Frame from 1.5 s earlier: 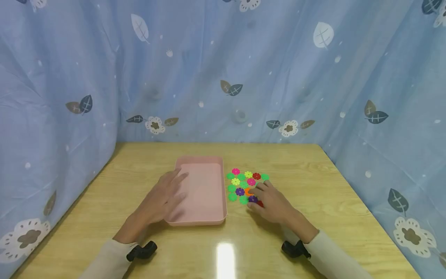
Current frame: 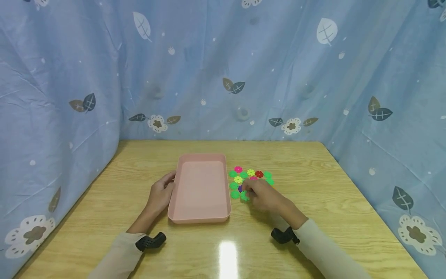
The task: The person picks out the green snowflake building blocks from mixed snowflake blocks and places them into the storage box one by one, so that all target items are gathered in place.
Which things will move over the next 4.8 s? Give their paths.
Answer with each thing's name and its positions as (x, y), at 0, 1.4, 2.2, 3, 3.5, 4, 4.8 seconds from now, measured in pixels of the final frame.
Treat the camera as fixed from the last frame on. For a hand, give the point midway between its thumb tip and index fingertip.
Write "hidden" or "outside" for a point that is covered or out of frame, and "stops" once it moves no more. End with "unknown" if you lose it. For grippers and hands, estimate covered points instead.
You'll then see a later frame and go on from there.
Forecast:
green snowflake block: (245, 196) (208, 172) (193, 165) (188, 169) (186, 173) stops
right hand: (247, 194) (210, 171) (195, 164) (190, 169) (188, 171) (187, 171) (189, 161)

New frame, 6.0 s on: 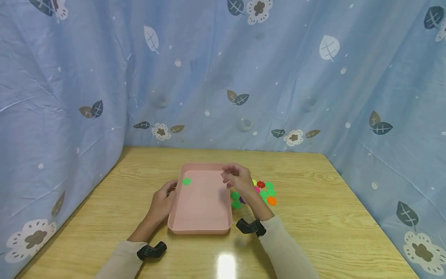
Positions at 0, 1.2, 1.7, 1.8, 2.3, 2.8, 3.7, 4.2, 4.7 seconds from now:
green snowflake block: (236, 195) (236, 195) (236, 195) (236, 194) (236, 185) (226, 175) (198, 176) (194, 175) (196, 178)
right hand: (223, 172) (234, 198) (236, 197) (237, 197) (235, 187) (225, 174) (197, 174) (194, 172) (197, 176)

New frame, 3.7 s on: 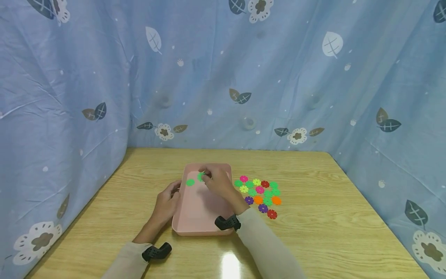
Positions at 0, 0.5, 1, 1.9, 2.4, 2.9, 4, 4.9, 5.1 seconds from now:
right hand: (200, 174) (198, 172) (201, 176) (201, 179) (202, 179) (202, 177) (216, 166) (235, 181) (239, 186)

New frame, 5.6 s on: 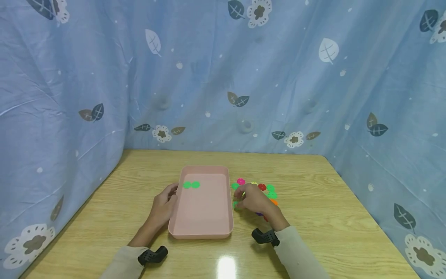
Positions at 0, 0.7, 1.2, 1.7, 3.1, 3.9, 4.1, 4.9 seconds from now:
green snowflake block: (236, 205) (236, 205) (236, 203) (233, 184) (206, 171) (204, 177) (205, 180) (204, 184)
right hand: (236, 204) (237, 209) (237, 206) (233, 184) (209, 169) (206, 175) (207, 178) (208, 182)

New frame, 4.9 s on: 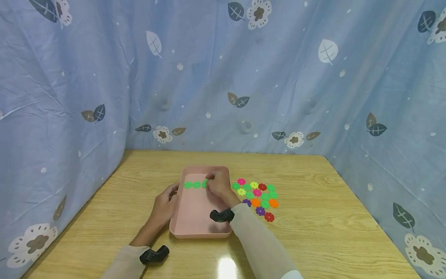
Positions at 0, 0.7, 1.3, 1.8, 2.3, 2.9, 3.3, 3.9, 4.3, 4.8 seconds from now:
green snowflake block: (236, 186) (236, 186) (236, 186) (236, 186) (236, 186) (236, 186) (236, 186) (236, 185) (236, 180) (236, 174)
right hand: (208, 182) (208, 180) (207, 177) (216, 173) (231, 174) (236, 178) (235, 184) (236, 186) (236, 179) (237, 172)

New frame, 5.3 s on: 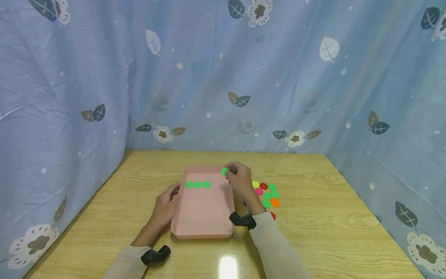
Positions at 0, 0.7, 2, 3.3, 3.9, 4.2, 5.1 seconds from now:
green snowflake block: (225, 172) (216, 172) (215, 184) stops
right hand: (226, 170) (217, 171) (218, 179) (223, 172) (234, 173) (242, 176) (247, 186)

